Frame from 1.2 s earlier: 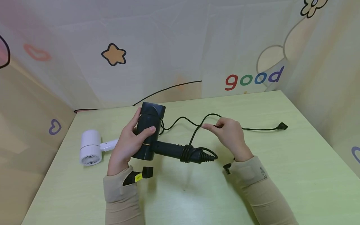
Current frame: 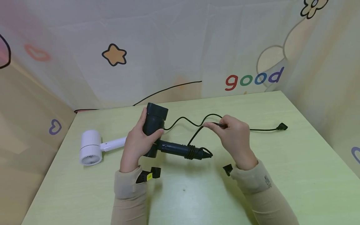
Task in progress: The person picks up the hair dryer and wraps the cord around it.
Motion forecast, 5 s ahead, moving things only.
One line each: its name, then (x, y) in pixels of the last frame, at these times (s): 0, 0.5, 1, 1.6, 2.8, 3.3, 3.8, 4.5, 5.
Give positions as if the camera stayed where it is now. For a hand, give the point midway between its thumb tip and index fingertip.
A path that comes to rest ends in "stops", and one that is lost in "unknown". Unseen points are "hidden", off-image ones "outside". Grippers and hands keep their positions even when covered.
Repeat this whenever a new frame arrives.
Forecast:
black hair dryer: (160, 141) (156, 136) (153, 131) (148, 128) (139, 126) (141, 125) (143, 126) (146, 127) (150, 129)
left hand: (158, 117) (152, 113) (147, 111) (141, 110) (126, 112) (129, 112) (132, 112) (136, 111) (140, 111)
right hand: (213, 128) (208, 134) (204, 142) (197, 148) (189, 160) (194, 162) (194, 162) (192, 158) (191, 149)

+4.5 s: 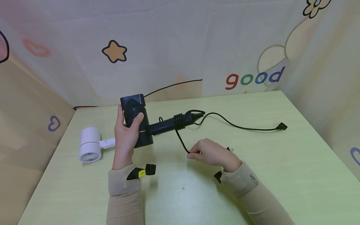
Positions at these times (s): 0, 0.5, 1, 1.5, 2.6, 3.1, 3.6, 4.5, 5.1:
black hair dryer: (146, 125) (150, 127) (153, 129) (158, 134) (162, 141) (164, 143) (163, 141) (162, 135) (158, 131)
left hand: (136, 109) (140, 109) (144, 109) (151, 111) (161, 116) (164, 119) (164, 118) (160, 113) (154, 109)
right hand: (192, 157) (190, 148) (192, 142) unknown

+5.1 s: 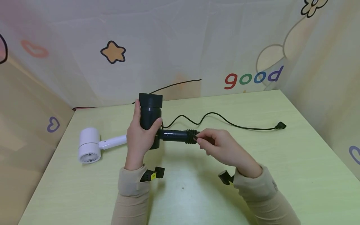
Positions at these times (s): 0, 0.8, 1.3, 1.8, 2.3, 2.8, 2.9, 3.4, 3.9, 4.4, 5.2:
black hair dryer: (157, 131) (152, 127) (149, 125) (145, 125) (144, 124) (147, 125) (148, 125) (150, 126) (157, 128) (161, 132) (164, 140)
left hand: (153, 109) (145, 107) (140, 107) (136, 107) (133, 107) (136, 107) (137, 107) (139, 107) (147, 108) (154, 109) (161, 114)
right hand: (197, 141) (190, 147) (189, 147) (186, 150) (185, 149) (185, 147) (185, 146) (185, 142) (187, 136) (194, 129) (192, 136)

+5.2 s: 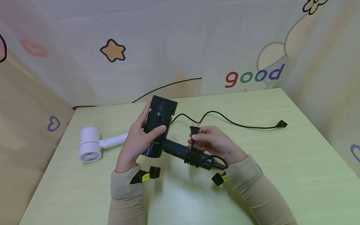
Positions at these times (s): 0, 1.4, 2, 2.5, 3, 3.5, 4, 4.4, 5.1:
black hair dryer: (164, 139) (162, 138) (172, 137) (233, 101) (261, 92) (260, 96) (258, 96) (258, 97) (256, 98)
left hand: (161, 113) (163, 114) (170, 113) (158, 121) (125, 128) (110, 135) (108, 136) (106, 137) (97, 136)
right hand: (192, 135) (188, 146) (201, 145) (246, 119) (262, 105) (261, 106) (260, 104) (267, 108) (247, 99)

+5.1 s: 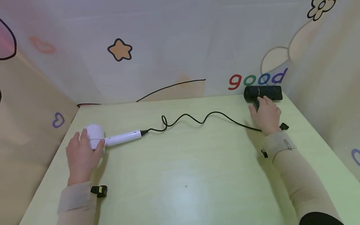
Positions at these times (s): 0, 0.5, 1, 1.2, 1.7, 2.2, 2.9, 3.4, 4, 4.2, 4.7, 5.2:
white hair dryer: (102, 141) (102, 141) (102, 141) (102, 141) (102, 141) (102, 141) (100, 141) (103, 141) (116, 131) (120, 128) (139, 121) (153, 120)
left hand: (101, 134) (97, 133) (95, 132) (94, 132) (95, 132) (97, 131) (100, 134) (102, 137) (116, 129) (121, 127) (137, 119) (150, 117)
right hand: (251, 101) (208, 105) (182, 110) (173, 112) (161, 117) (157, 122) (166, 120) (174, 127) (186, 128) (187, 130) (185, 139) (184, 139)

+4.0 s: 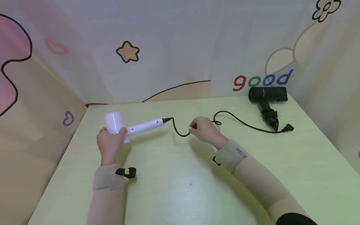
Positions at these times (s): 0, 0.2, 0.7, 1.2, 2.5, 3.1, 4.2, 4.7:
white hair dryer: (124, 130) (127, 127) (145, 121) (160, 120) (170, 139) (173, 150) (162, 134) (153, 125)
left hand: (123, 128) (128, 126) (143, 119) (156, 117) (169, 130) (174, 139) (161, 127) (149, 119)
right hand: (191, 128) (191, 130) (189, 139) (188, 139) unknown

